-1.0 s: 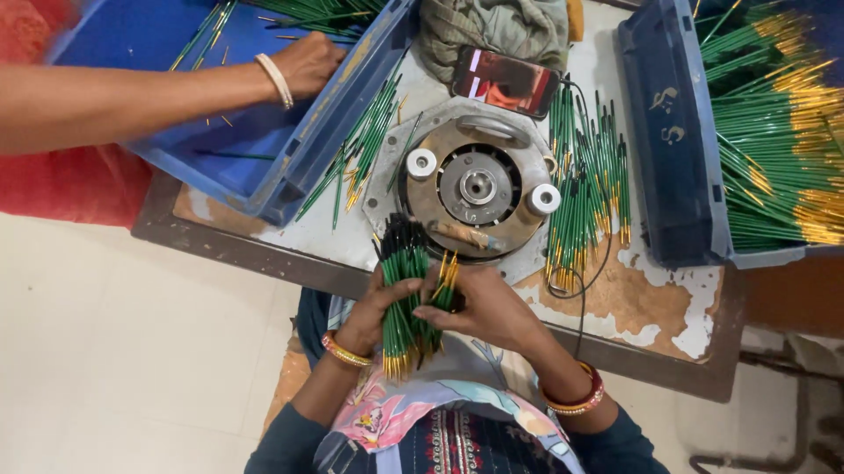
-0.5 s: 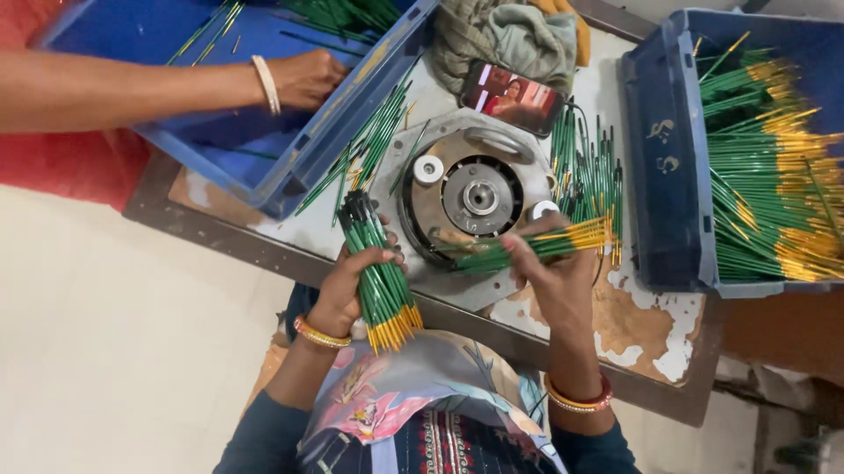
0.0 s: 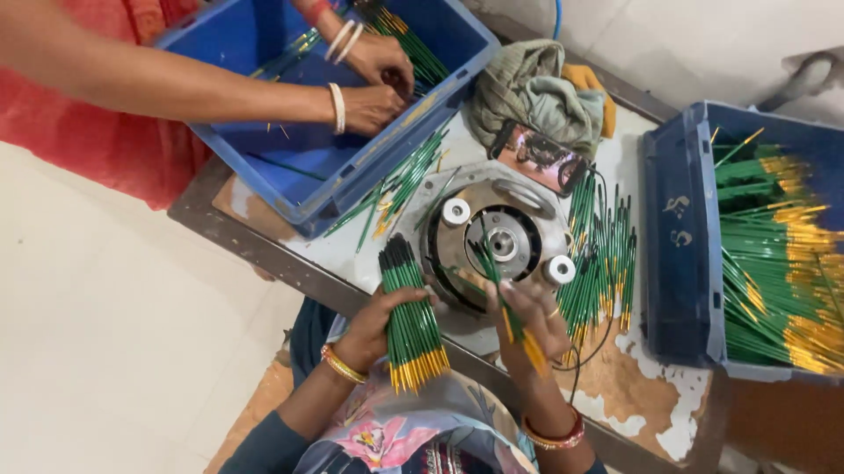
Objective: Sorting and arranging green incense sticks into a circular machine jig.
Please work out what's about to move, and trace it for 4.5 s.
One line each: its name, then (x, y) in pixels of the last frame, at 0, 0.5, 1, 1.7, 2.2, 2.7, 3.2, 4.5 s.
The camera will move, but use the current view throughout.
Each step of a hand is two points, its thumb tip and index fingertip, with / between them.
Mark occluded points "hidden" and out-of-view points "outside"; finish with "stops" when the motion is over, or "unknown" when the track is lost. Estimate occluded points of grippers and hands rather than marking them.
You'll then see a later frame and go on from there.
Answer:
large bundle of green gold-tipped sticks: (410, 316) (405, 310) (428, 319) (439, 325) (427, 321) (396, 302) (405, 316) (417, 326)
small bunch of green gold-tipped sticks: (510, 309) (430, 336) hidden hidden hidden hidden hidden hidden
single green stick: hidden hidden hidden hidden (479, 294) (556, 245) (524, 243) (528, 270)
left hand: (420, 294)/(426, 278) (428, 281)/(433, 269) (440, 302)/(448, 288) (462, 325)/(462, 293) (457, 323)/(458, 287) (406, 277)/(411, 277) (418, 303)/(419, 293) (446, 327)/(447, 305)
right hand: (492, 289)/(509, 286) (444, 348)/(421, 325) (429, 272)/(446, 221) (434, 270)/(433, 249) (500, 266)/(506, 274) (592, 240)/(579, 242) (509, 240)/(506, 241) (514, 280)/(516, 279)

